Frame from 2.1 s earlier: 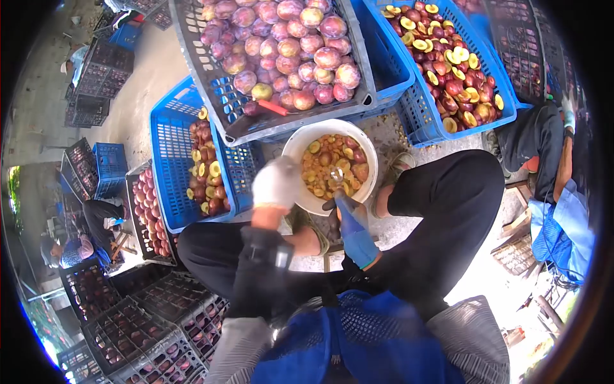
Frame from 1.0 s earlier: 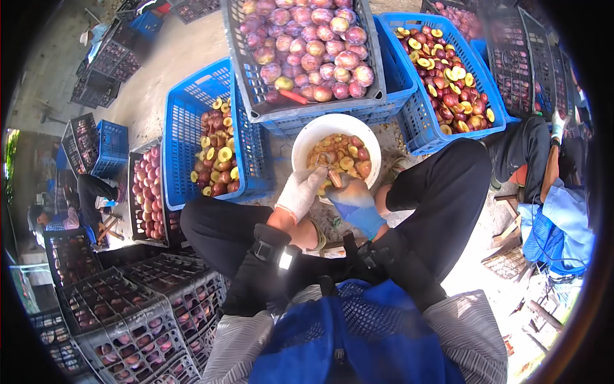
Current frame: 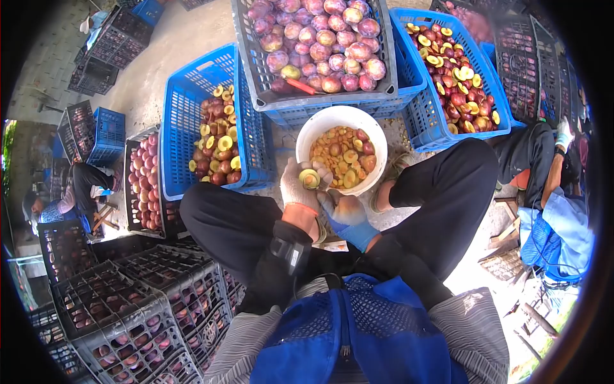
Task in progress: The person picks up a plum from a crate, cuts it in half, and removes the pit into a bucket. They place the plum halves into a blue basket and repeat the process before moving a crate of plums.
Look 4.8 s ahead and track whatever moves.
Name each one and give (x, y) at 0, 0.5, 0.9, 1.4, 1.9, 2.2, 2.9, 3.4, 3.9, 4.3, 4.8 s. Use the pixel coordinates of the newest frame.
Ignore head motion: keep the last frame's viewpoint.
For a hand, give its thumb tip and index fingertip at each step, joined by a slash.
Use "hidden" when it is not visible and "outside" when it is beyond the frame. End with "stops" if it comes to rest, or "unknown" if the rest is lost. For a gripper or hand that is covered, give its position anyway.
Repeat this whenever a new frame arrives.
metal pitting spoon with wooden handle: (320, 193) (319, 195) (318, 196) (314, 200) (317, 201) (316, 209) (346, 172) (367, 159) (321, 184) (316, 194) (315, 197)
plum half: hidden hidden hidden hidden hidden hidden hidden hidden (313, 168) (304, 181) (304, 182)
left hand: (292, 158)/(305, 168) (296, 161)/(307, 171) (292, 162)/(310, 171) (289, 163)/(301, 177) (295, 159)/(311, 179) (294, 158)/(308, 181) (309, 133)/(304, 128) (346, 142)/(346, 138) (307, 157)/(316, 155) (295, 158)/(305, 165) (292, 158)/(304, 172)
right hand: (319, 197)/(327, 199) (319, 197)/(320, 202) (320, 196)/(319, 207) (314, 204)/(319, 224) (318, 200)/(322, 224) (317, 202)/(317, 227) (347, 172)/(336, 189) (371, 156)/(354, 172) (322, 194)/(325, 195) (315, 198)/(321, 203) (315, 198)/(317, 215)

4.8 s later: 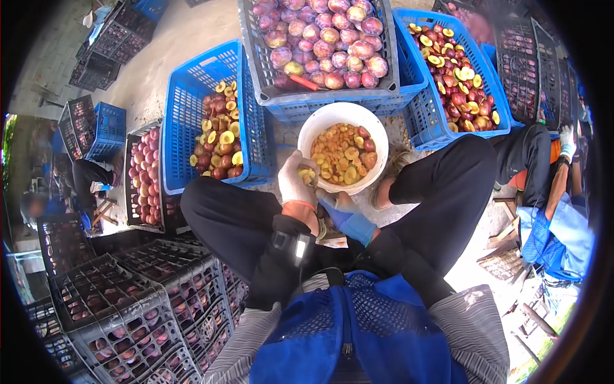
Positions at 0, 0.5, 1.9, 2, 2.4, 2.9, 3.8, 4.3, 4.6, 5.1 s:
metal pitting spoon with wooden handle: (317, 191) (318, 194) (365, 158) (365, 156) (365, 163) (351, 158) (322, 186) (320, 191) (317, 194) (335, 170)
plum half: hidden hidden hidden hidden hidden (335, 160) (310, 173) (311, 178) (310, 179) (300, 161)
left hand: (295, 152)/(307, 165) (301, 158)/(312, 172) (360, 150)/(351, 149) (358, 148)/(347, 147) (357, 150)/(350, 148) (331, 148)/(341, 146) (296, 155)/(306, 163) (301, 157)/(308, 165) (301, 154)/(313, 164) (271, 145)/(296, 148)
right hand: (317, 192)/(318, 209) (317, 198)/(321, 211) (371, 155)/(354, 173) (370, 153)/(354, 171) (370, 159)/(353, 176) (341, 164)/(348, 159) (320, 189)/(323, 195) (319, 193)/(322, 207) (320, 195)/(321, 207) (337, 164)/(328, 186)

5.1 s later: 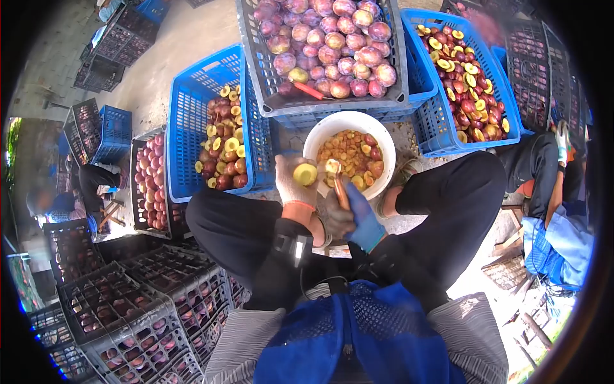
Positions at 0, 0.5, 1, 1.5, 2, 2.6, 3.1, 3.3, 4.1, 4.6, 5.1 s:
metal pitting spoon with wooden handle: (340, 186) (354, 175) (398, 170) (368, 185) (327, 199) (323, 201) (324, 207) (322, 207) (356, 180) (399, 170) (394, 169)
plum half: (358, 182) (358, 182) (358, 181) (358, 178) (316, 181) (312, 187) (315, 189) (314, 192) (267, 166) hidden hidden
left hand: (276, 158)/(300, 160) (297, 141)/(288, 135) (366, 186)/(360, 179) (366, 186)/(362, 168) (289, 162)/(314, 166) (288, 165)/(312, 172) (301, 166)/(315, 177) (300, 163)/(314, 175) (231, 151)/(260, 153) (344, 163)/(338, 165) (367, 168)/(364, 165)
right hand: (342, 181)/(332, 203) (356, 176)/(345, 194) (403, 160)/(386, 171) (365, 175)/(367, 190) (329, 201)/(331, 201) (323, 204)/(327, 208) (328, 205)/(326, 222) (324, 208)/(324, 217) (362, 174)/(347, 191) (410, 160)/(385, 174) (402, 162)/(382, 176)

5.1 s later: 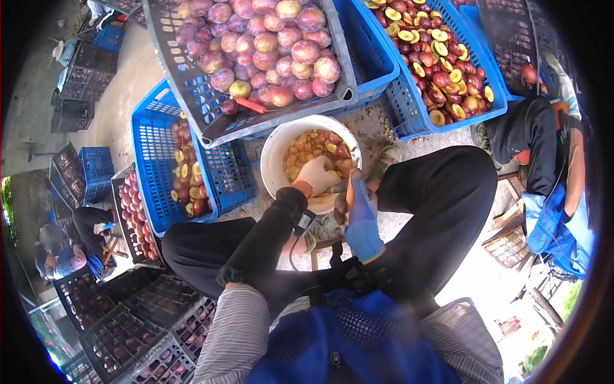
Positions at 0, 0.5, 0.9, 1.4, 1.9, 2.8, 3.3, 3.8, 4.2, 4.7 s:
metal pitting spoon with wooden handle: (351, 180) (287, 219) (285, 221) (287, 223) (287, 238) (364, 180) (363, 173) (324, 185) (284, 218) (286, 213)
plum half: hidden (276, 202) (272, 210) (271, 214) (271, 220) hidden hidden hidden hidden hidden
plum half: hidden hidden hidden hidden hidden hidden hidden (297, 164) (270, 198) (272, 201)
left hand: (333, 171)/(330, 167) (269, 190)/(279, 184) (261, 195)/(271, 195) (250, 192)/(269, 203) (256, 192)/(273, 211) (315, 157)/(311, 154) (341, 152)/(338, 148) (284, 146)/(300, 145) (271, 191)/(266, 184) (253, 184)/(263, 186)
right hand: (358, 173)/(339, 190) (286, 228)/(295, 224) (283, 229)/(295, 223) (285, 226)/(292, 233) (289, 227)/(288, 250) (373, 176)/(347, 193) (373, 167)/(348, 181) (325, 188)/(317, 209) (282, 228)/(291, 223) (285, 224)/(286, 216)

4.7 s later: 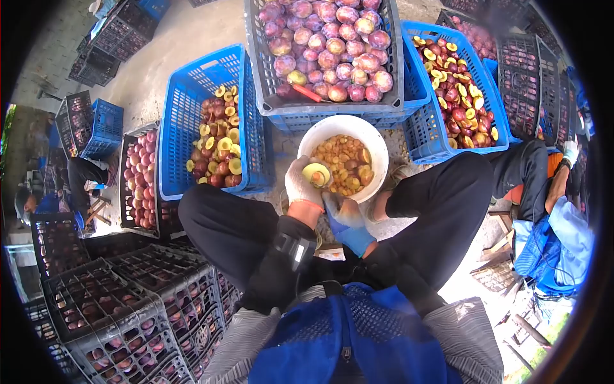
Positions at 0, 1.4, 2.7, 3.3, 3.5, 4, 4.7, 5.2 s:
metal pitting spoon with wooden handle: (324, 191) (337, 185) (327, 193) (316, 202) (316, 202) (320, 204) (327, 202) (355, 177)
plum half: (316, 176) (240, 162) hidden hidden hidden hidden hidden hidden
plum half: hidden hidden (313, 177) (307, 189) (308, 189) (311, 189) (310, 178) hidden
left hand: (302, 157)/(311, 160) (212, 146)/(237, 149) (314, 171)/(314, 163) (288, 168)/(301, 171) (289, 170)/(299, 177) (296, 168)/(309, 175) (294, 153)/(309, 168) (238, 135)/(225, 135)
right hand: (323, 199)/(322, 195) (344, 177)/(328, 198) (329, 194)/(329, 199) (317, 209)/(322, 211) (316, 205)/(319, 218) (323, 209)/(321, 229) (332, 193)/(329, 222) (361, 171)/(345, 194)

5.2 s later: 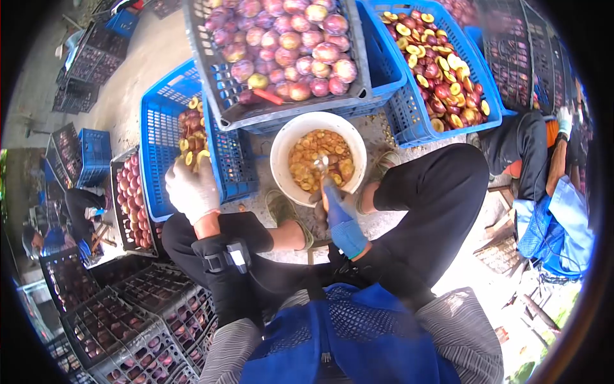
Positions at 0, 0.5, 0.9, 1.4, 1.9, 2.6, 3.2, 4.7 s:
metal pitting spoon with wooden handle: (323, 183) (395, 160) (375, 169) (298, 204) (290, 209) (286, 217) (287, 221) (350, 170)
plum half: (346, 168) (345, 165) (344, 161) (285, 191) (277, 198) (272, 205) (273, 206) hidden
left hand: (199, 159)/(187, 161) (352, 170)/(352, 166) (334, 151)/(348, 148) (259, 170)/(284, 173) (240, 179)/(277, 185) (241, 182)/(266, 190) (251, 180)/(271, 197) (337, 154)/(334, 152)
right hand: (327, 178)/(316, 202) (409, 155)/(381, 169) (382, 163)/(360, 181) (299, 208)/(305, 213) (289, 217)/(300, 214) (285, 224)/(294, 223) (288, 226)/(296, 241) (353, 168)/(336, 187)

